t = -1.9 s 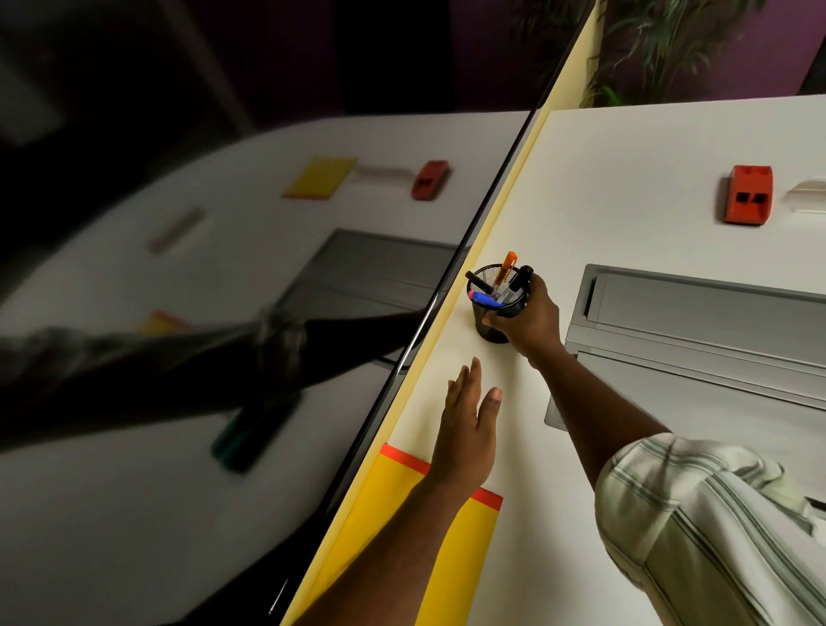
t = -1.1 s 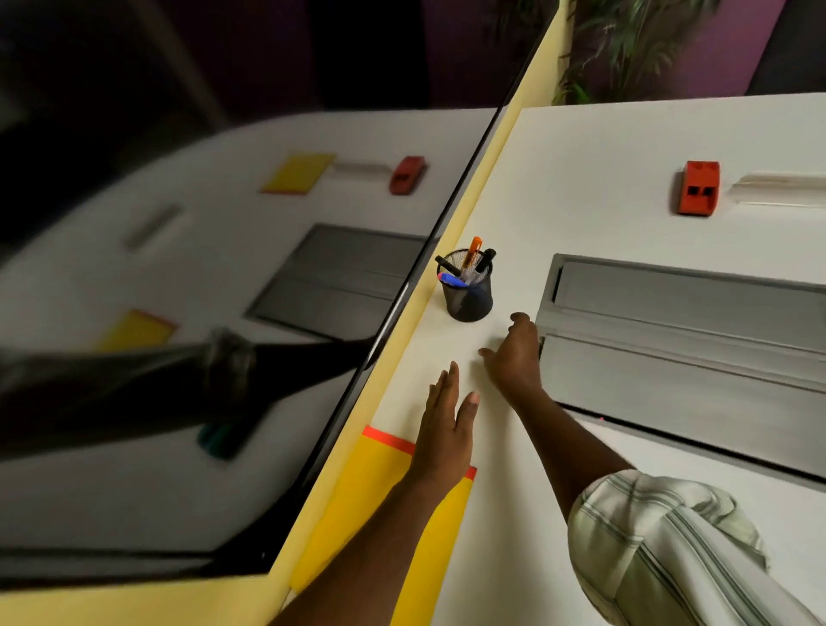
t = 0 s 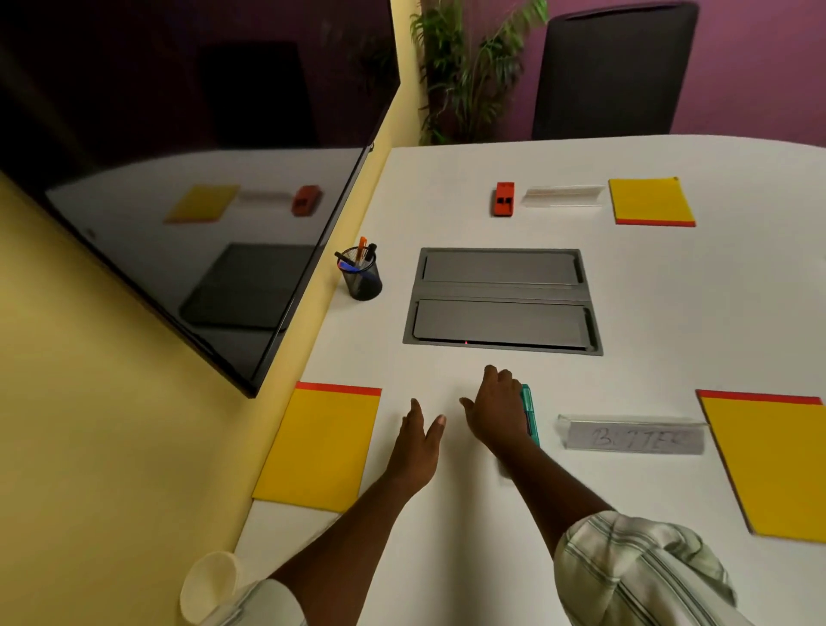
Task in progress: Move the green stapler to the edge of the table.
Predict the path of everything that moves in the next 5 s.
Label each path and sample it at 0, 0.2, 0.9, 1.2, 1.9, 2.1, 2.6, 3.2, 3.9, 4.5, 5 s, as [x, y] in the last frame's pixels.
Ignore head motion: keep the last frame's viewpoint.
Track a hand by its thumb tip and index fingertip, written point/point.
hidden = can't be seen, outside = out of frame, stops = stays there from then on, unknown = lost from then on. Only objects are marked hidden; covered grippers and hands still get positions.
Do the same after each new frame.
green stapler: [529, 413] [529, 413] [517, 407] [516, 408] [431, 342] [388, 329] [337, 341] [332, 349] [348, 344] stops
left hand: [444, 416]/[416, 396] [452, 429]/[423, 400] [458, 448]/[425, 403] [446, 454]/[414, 413] [369, 400]/[334, 375] [343, 399]/[309, 375] [320, 405]/[288, 384] [317, 419]/[288, 398] [337, 423]/[303, 398] [385, 457]/[349, 418] [430, 518]/[409, 474]
right hand: [462, 395]/[489, 372] [472, 415]/[510, 389] [491, 436]/[531, 398] [501, 433]/[530, 397] [424, 368]/[441, 329] [386, 355]/[398, 318] [346, 355]/[342, 332] [338, 359]/[335, 333] [363, 382]/[357, 348] [403, 433]/[421, 394] [471, 524]/[502, 480]

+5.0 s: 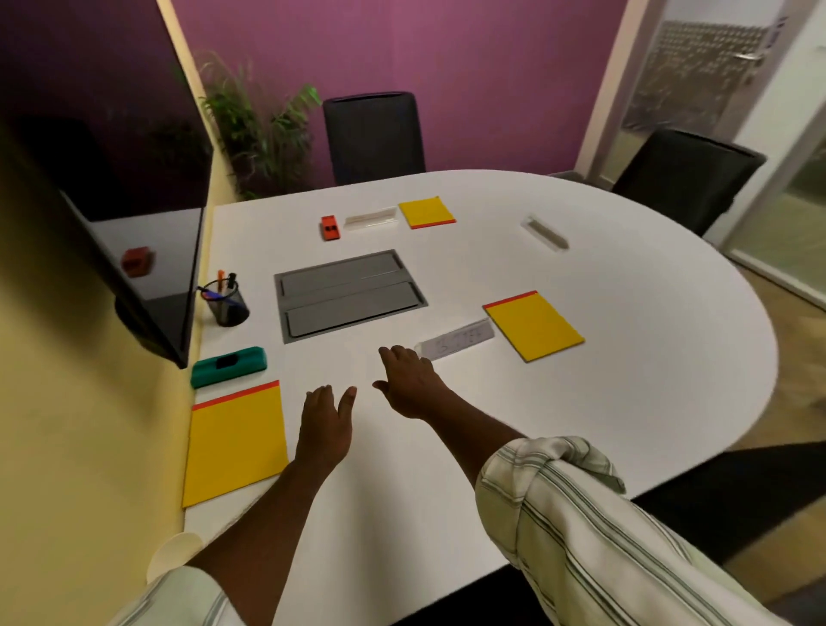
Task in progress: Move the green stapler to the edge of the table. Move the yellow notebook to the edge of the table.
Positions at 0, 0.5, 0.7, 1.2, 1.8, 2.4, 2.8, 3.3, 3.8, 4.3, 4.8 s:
yellow notebook with red strip: [533, 325] [533, 325] [533, 325] [533, 325] [533, 325] [533, 325] [531, 324] [532, 325] [549, 321] [553, 302] [517, 286]
left hand: [349, 390]/[326, 385] [441, 345]/[427, 344] [475, 340]/[473, 347] [518, 358]/[519, 366] [552, 327]/[535, 343] [534, 327]/[518, 342] [531, 339]/[515, 346] [523, 349]/[510, 341] [529, 337]/[516, 339] [539, 325]/[528, 320] [494, 314]/[481, 307]
right hand: [375, 382]/[384, 354] [467, 362]/[474, 336] [505, 353]/[510, 326] [557, 362]/[566, 338] [629, 352]/[647, 327] [598, 334]/[611, 330] [572, 328]/[585, 329] [568, 328]/[586, 332] [587, 326]/[590, 327] [598, 314]/[600, 313] [565, 298]/[566, 297]

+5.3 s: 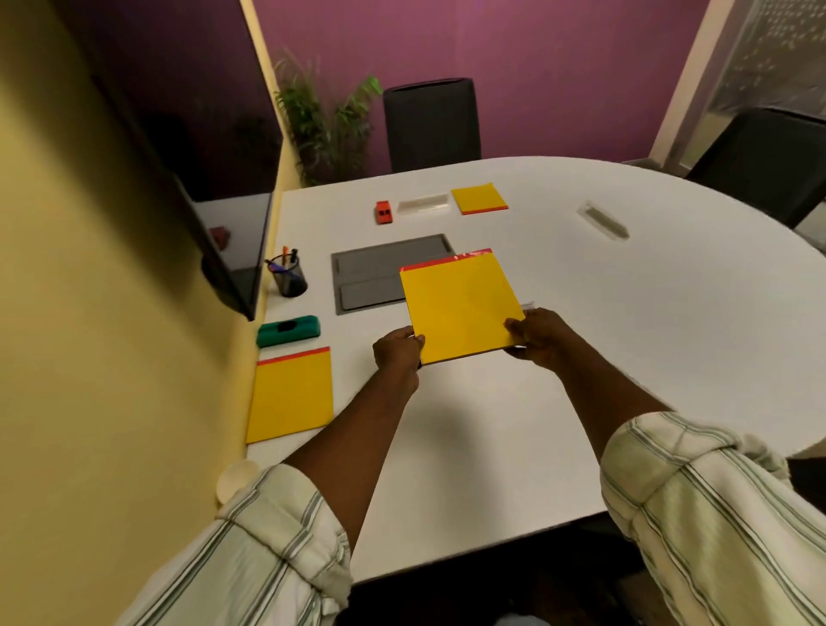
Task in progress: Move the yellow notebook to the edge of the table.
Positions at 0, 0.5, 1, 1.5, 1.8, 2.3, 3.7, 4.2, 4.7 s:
yellow notebook with red strip: [462, 306] [359, 330] [319, 363] [303, 381] [301, 384] [296, 388] stops
left hand: [420, 342]/[410, 333] [322, 365]/[313, 359] [281, 396]/[273, 393] [262, 411]/[258, 409] [258, 411]/[250, 411] [265, 414]/[251, 417] [282, 425]/[264, 414] [296, 410]/[278, 411] [346, 406]/[327, 395]
right hand: [500, 325]/[506, 320] [396, 343]/[400, 339] [354, 369]/[360, 357] [340, 384]/[344, 373] [335, 392]/[338, 382] [328, 400]/[332, 397] [327, 418]/[334, 395] [334, 414]/[343, 391] [365, 400]/[382, 378]

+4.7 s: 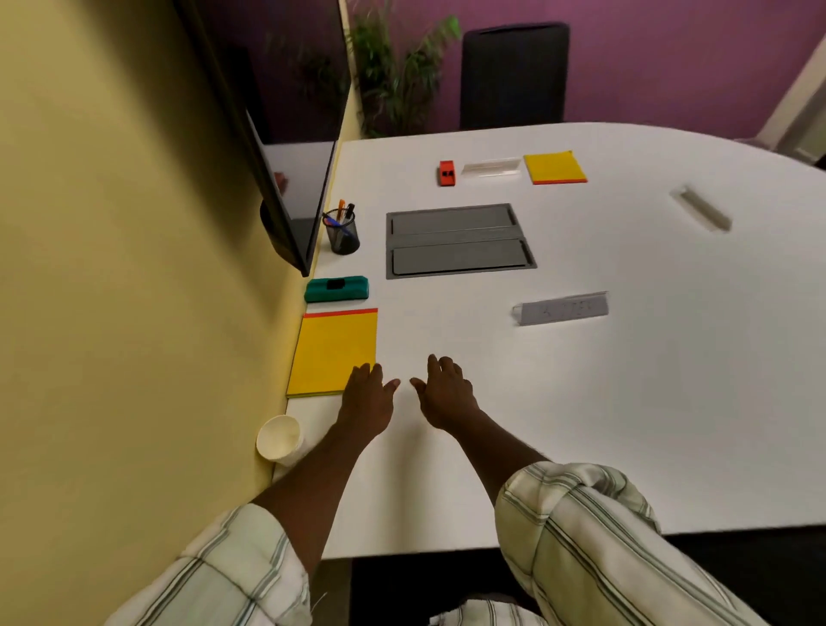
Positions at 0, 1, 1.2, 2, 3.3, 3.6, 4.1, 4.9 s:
left hand: [393, 380]/[374, 365] outside outside outside outside outside outside outside
right hand: [415, 378]/[434, 356] outside outside outside outside outside outside outside

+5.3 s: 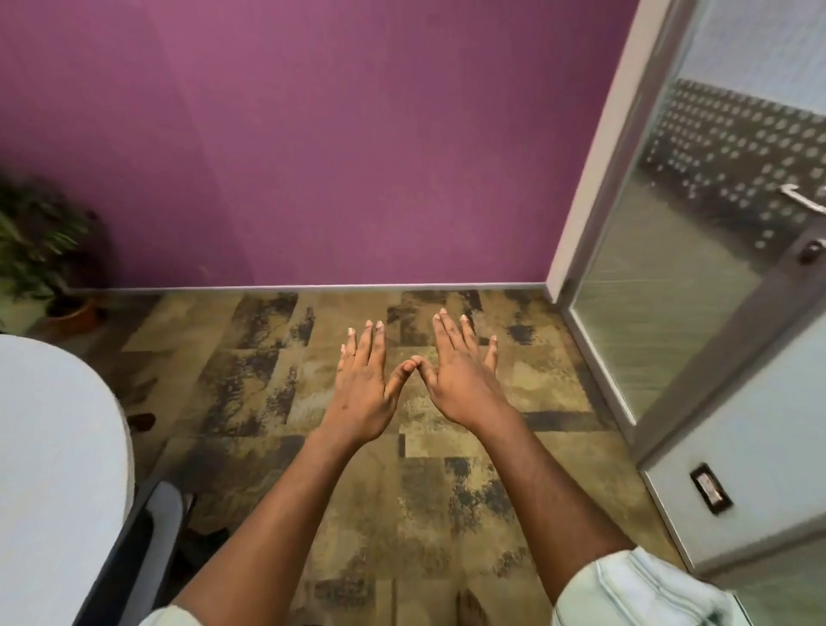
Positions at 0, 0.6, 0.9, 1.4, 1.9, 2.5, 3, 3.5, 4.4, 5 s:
left hand: [411, 358]/[376, 318] [319, 272]/[291, 258] [246, 241]/[221, 236] [166, 220]/[133, 224] [66, 220]/[26, 232] outside outside outside outside outside
right hand: [417, 349]/[437, 309] [318, 269]/[317, 239] [255, 240]/[256, 219] [173, 221]/[169, 203] [75, 213]/[57, 199] outside outside outside outside outside

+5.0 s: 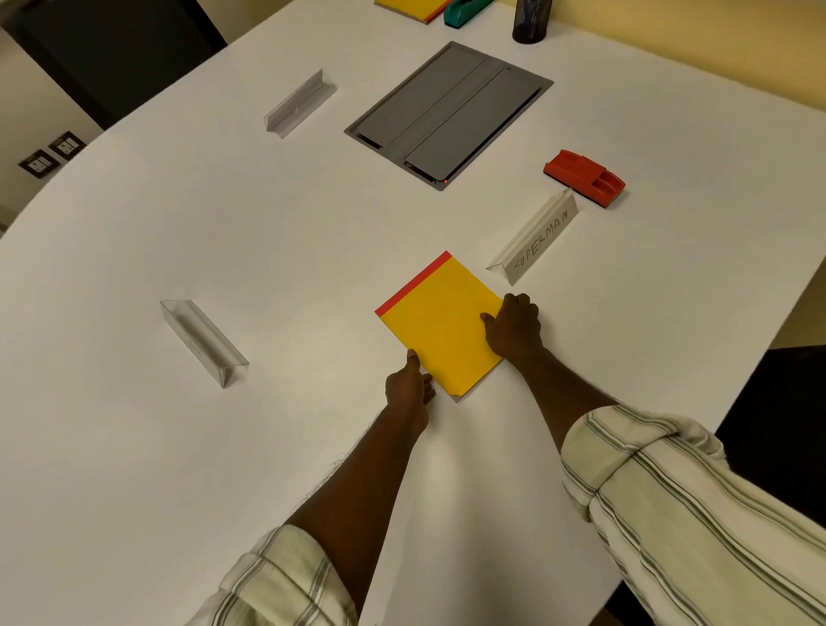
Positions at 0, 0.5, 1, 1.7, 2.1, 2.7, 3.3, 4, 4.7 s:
yellow notebook with red strip: [447, 323] [445, 352] [428, 384] outside outside hidden hidden hidden outside
left hand: [412, 352]/[419, 370] [422, 400]/[413, 396] [391, 445]/[378, 420] outside outside unknown
right hand: [483, 312]/[509, 302] [486, 335]/[508, 330] [485, 380]/[505, 368] outside unknown

